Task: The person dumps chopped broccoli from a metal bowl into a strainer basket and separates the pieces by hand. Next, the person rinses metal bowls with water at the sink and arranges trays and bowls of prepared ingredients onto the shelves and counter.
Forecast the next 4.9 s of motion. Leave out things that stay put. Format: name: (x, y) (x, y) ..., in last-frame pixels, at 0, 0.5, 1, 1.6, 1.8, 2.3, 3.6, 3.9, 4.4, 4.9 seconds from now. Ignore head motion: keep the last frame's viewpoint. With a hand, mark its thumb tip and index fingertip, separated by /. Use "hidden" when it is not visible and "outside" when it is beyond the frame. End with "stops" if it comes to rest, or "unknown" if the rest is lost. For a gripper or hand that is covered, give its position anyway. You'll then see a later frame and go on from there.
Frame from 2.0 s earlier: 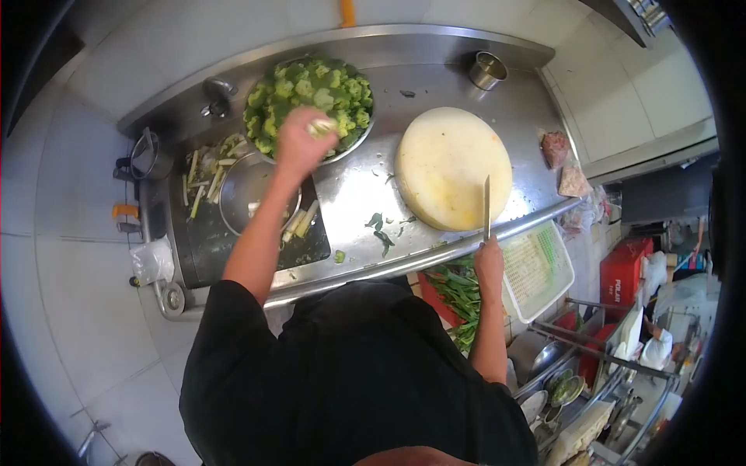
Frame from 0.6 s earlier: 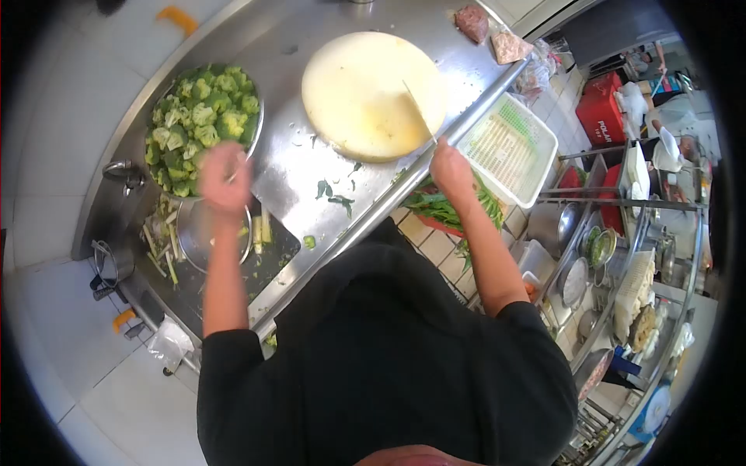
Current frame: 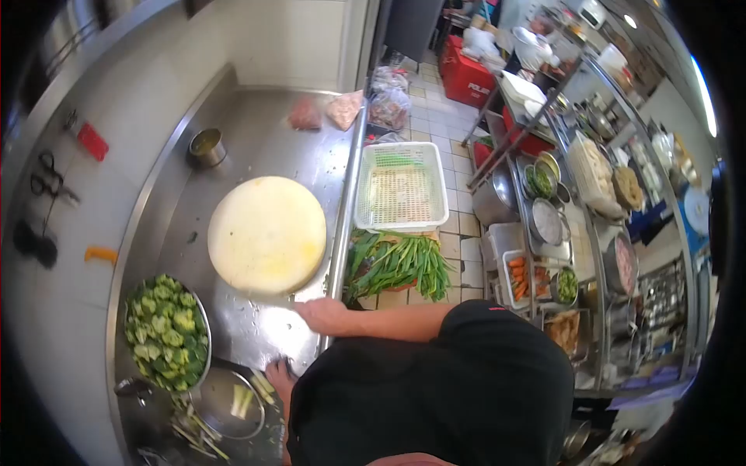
cleaver with wooden handle: (276, 304) (268, 263) (291, 245) (230, 261) (152, 250) (106, 223) (113, 225) stops
white plastic strainer basket: (400, 186) (400, 186) (400, 186) (400, 186) (400, 186) hidden (406, 185) (440, 168) (363, 60) (247, 181)
left hand: (286, 368)/(283, 359) (287, 407)/(284, 405) (282, 416)/(279, 411) (302, 460)/(291, 464) (295, 434)/(290, 436) (174, 410)/(172, 410) (232, 309)/(227, 302) (266, 319)/(264, 314) (272, 313)/(271, 307) (288, 297)/(272, 295)
right hand: (309, 316)/(302, 308) (301, 278)/(302, 274) (307, 271)/(310, 268) (231, 282)/(240, 282) (149, 254)/(152, 256) (89, 210)/(91, 212) (450, 207)/(451, 212) (488, 160)/(490, 158) (443, 122)/(450, 121) (333, 145)/(339, 142)

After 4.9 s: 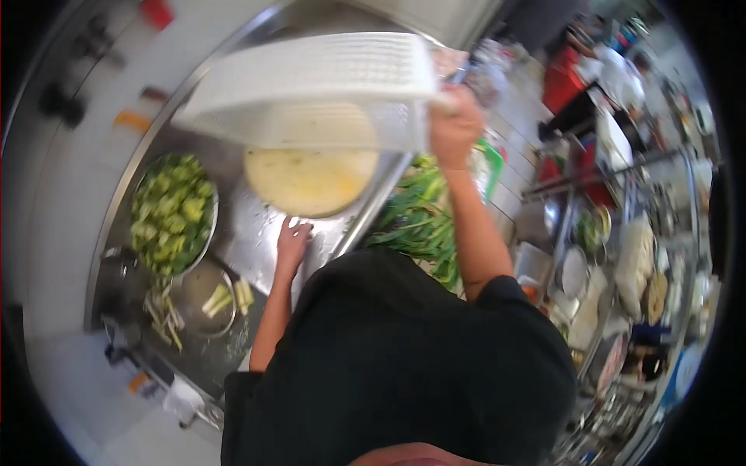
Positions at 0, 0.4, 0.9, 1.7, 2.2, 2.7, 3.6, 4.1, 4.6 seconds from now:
white plastic strainer basket: (315, 93) (365, 86) (387, 69) (405, 101) (362, 98) (336, 106) (330, 103) (319, 100) (303, 105)
round cutting board: (311, 163) (307, 160) (325, 118) (345, 103) stops
left hand: (307, 225)/(292, 215) (309, 210)/(285, 209) (343, 166)/(321, 160) (257, 153)/(244, 147) (260, 264)/(254, 267) (266, 308)/(248, 297) (312, 214)/(306, 209) (244, 278)/(239, 275) (157, 275)/(145, 274)
right hand: (432, 96)/(439, 97) (480, 110)/(485, 93) (488, 103)/(492, 92) (498, 126)/(496, 118) (461, 101)/(460, 95) (429, 116)/(425, 111) (425, 120)/(410, 125) (421, 119)/(409, 128) (264, 229)/(269, 219)

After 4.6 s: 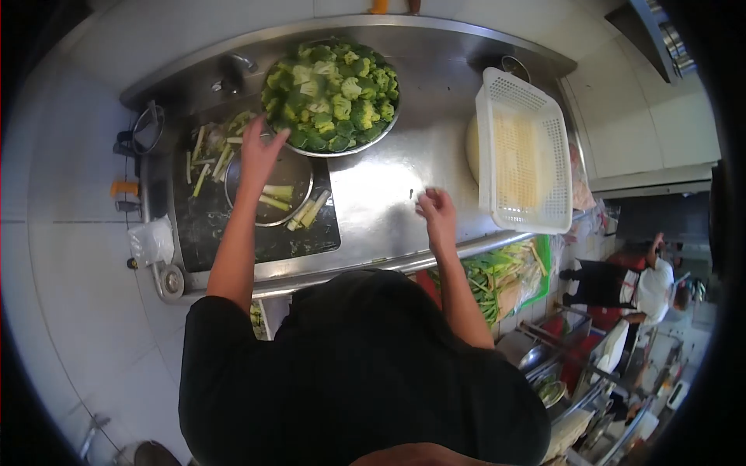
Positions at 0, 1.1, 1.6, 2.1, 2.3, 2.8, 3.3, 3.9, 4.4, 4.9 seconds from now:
white plastic strainer basket: (525, 151) (525, 151) (529, 148) (527, 123) (516, 109) (512, 100) stops
large metal bowl: (330, 98) (333, 97) (336, 100) (369, 97) (378, 99) (380, 99) (383, 97) (376, 132) (419, 111) (423, 115)
pile of chopped broccoli: (330, 96) (333, 95) (335, 97) (369, 94) (378, 97) (379, 96) (383, 94) (376, 130) (419, 108) (426, 110)
left hand: (286, 131)/(268, 117) (274, 61)/(279, 64) (267, 90)/(271, 88) (309, 83)/(319, 89) (311, 102)/(311, 102) (309, 94)/(312, 95) (328, 70)/(322, 73) (297, 121)/(294, 128) (321, 83)/(314, 91) (354, 57)/(334, 55)
right hand: (423, 197)/(426, 192) (396, 119)/(395, 128) (481, 156)/(487, 147) (501, 152)/(500, 144) (512, 151)/(506, 142) (476, 143)/(469, 146) (439, 107)/(431, 114) (433, 129)/(421, 139) (473, 109)/(460, 113) (482, 141)/(476, 141)

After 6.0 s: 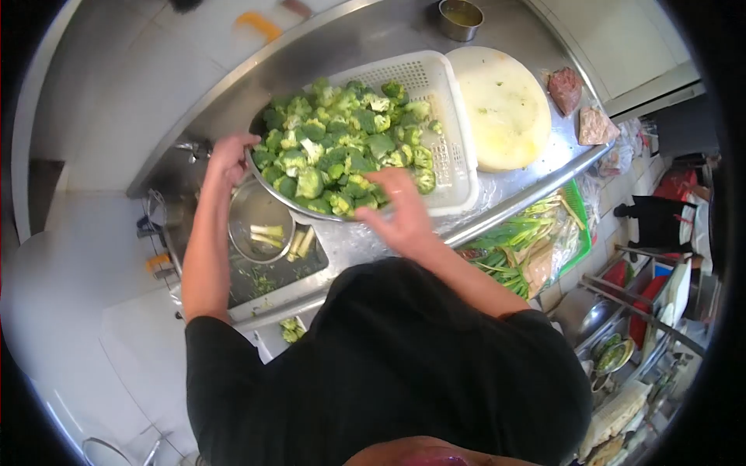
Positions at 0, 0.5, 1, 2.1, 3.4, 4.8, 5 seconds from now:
large metal bowl: (326, 157) (330, 176) (385, 176) (374, 146) (508, 88) (508, 104) (508, 104)
pile of chopped broccoli: (344, 147) (358, 138) (375, 164) stops
left hand: (256, 138)/(252, 138) (237, 145)/(256, 142) (259, 130)/(306, 134) (270, 158)/(260, 147) (272, 198)/(271, 178) (304, 186)/(299, 164) (319, 190)/(311, 172)
right hand: (362, 212)/(370, 176) (359, 214)/(369, 214) (444, 173)/(448, 185) (427, 119)/(420, 121) (502, 128)/(512, 139) (356, 147)/(363, 129) (325, 182)/(323, 165)

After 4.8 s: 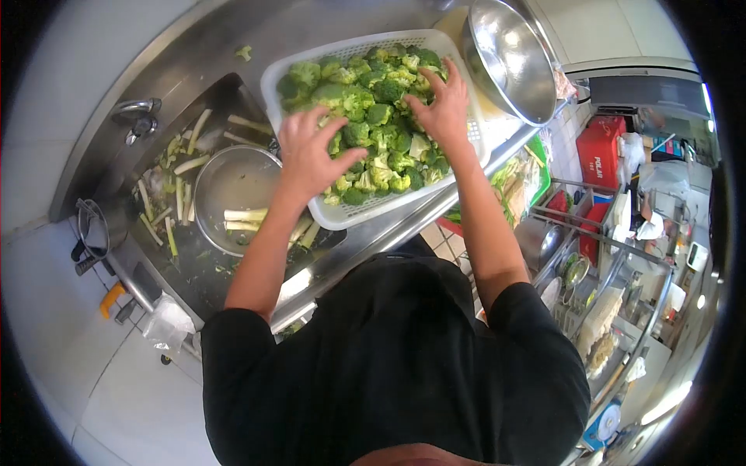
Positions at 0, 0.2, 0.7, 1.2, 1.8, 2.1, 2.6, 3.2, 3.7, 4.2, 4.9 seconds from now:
small broccoli floret: (244, 52) (244, 52) (244, 52) (244, 52) (244, 52) (246, 51) (256, 54) (376, 152) hidden hidden hidden
broccoli floret: hidden (355, 135) (349, 153) (359, 169) hidden hidden hidden hidden hidden hidden hidden
left hand: (356, 144)/(338, 115) (362, 147)/(347, 126) (339, 158)/(338, 135) (347, 168)/(350, 158) (294, 143)/(297, 130) (255, 58)/(240, 42) (266, 56)/(264, 44) (391, 157)/(387, 138) (454, 137)/(446, 101) (467, 222)/(461, 201) (496, 259)/(495, 246)
right hand: (411, 94)/(423, 76) (371, 136)/(367, 116) (349, 166)/(355, 142) (365, 173)/(361, 161) (365, 166)/(366, 148) (304, 135)/(308, 97) (397, 111)/(410, 83) (434, 151)/(431, 136) (520, 263)/(518, 259) (502, 329)/(493, 323) (481, 357)/(481, 352)

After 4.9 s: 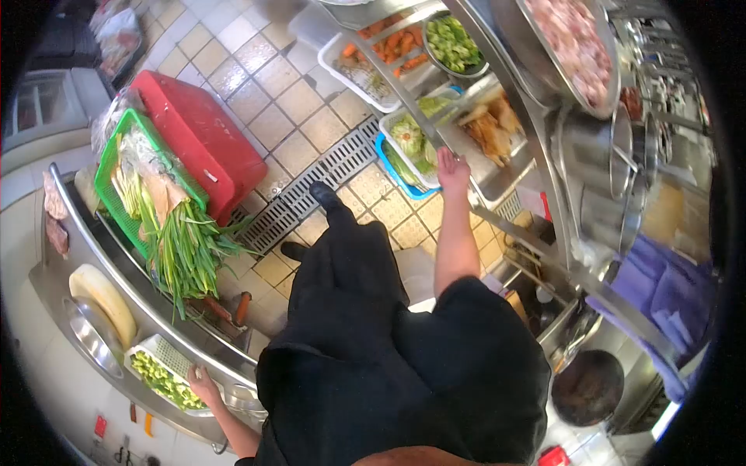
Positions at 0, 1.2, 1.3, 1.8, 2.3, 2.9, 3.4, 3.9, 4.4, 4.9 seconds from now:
white plastic strainer basket: (173, 375) (173, 375) (173, 375) (173, 375) (173, 375) (173, 375) (167, 345) (170, 357) (171, 339) (259, 246)
small metal bowl of broccoli: (455, 47) (379, 63) (360, 68) (165, 217) (124, 349) (126, 368) (128, 363) (134, 371) (146, 357) (271, 244)
pile of chopped broccoli: (166, 380) (166, 380) (166, 380) (166, 380) (166, 380) (166, 380) (166, 380) (183, 370) (193, 356) (266, 284)
left hand: (202, 368)/(194, 366) (215, 364)/(210, 363) (192, 373)/(185, 373) (162, 388)/(153, 390) (134, 386)/(126, 386) (167, 409)/(161, 411) (173, 405)/(179, 401) (185, 413)/(185, 409) (179, 408)/(178, 402) (188, 307)/(188, 300)
right hand: (459, 155)/(448, 150) (396, 94)/(387, 97) (380, 106)/(371, 109) (220, 237)/(210, 217) (145, 354)/(143, 344) (123, 365)/(129, 357) (124, 326)/(118, 311) (136, 340)/(135, 333) (185, 334)/(178, 319) (401, 269)/(403, 250)

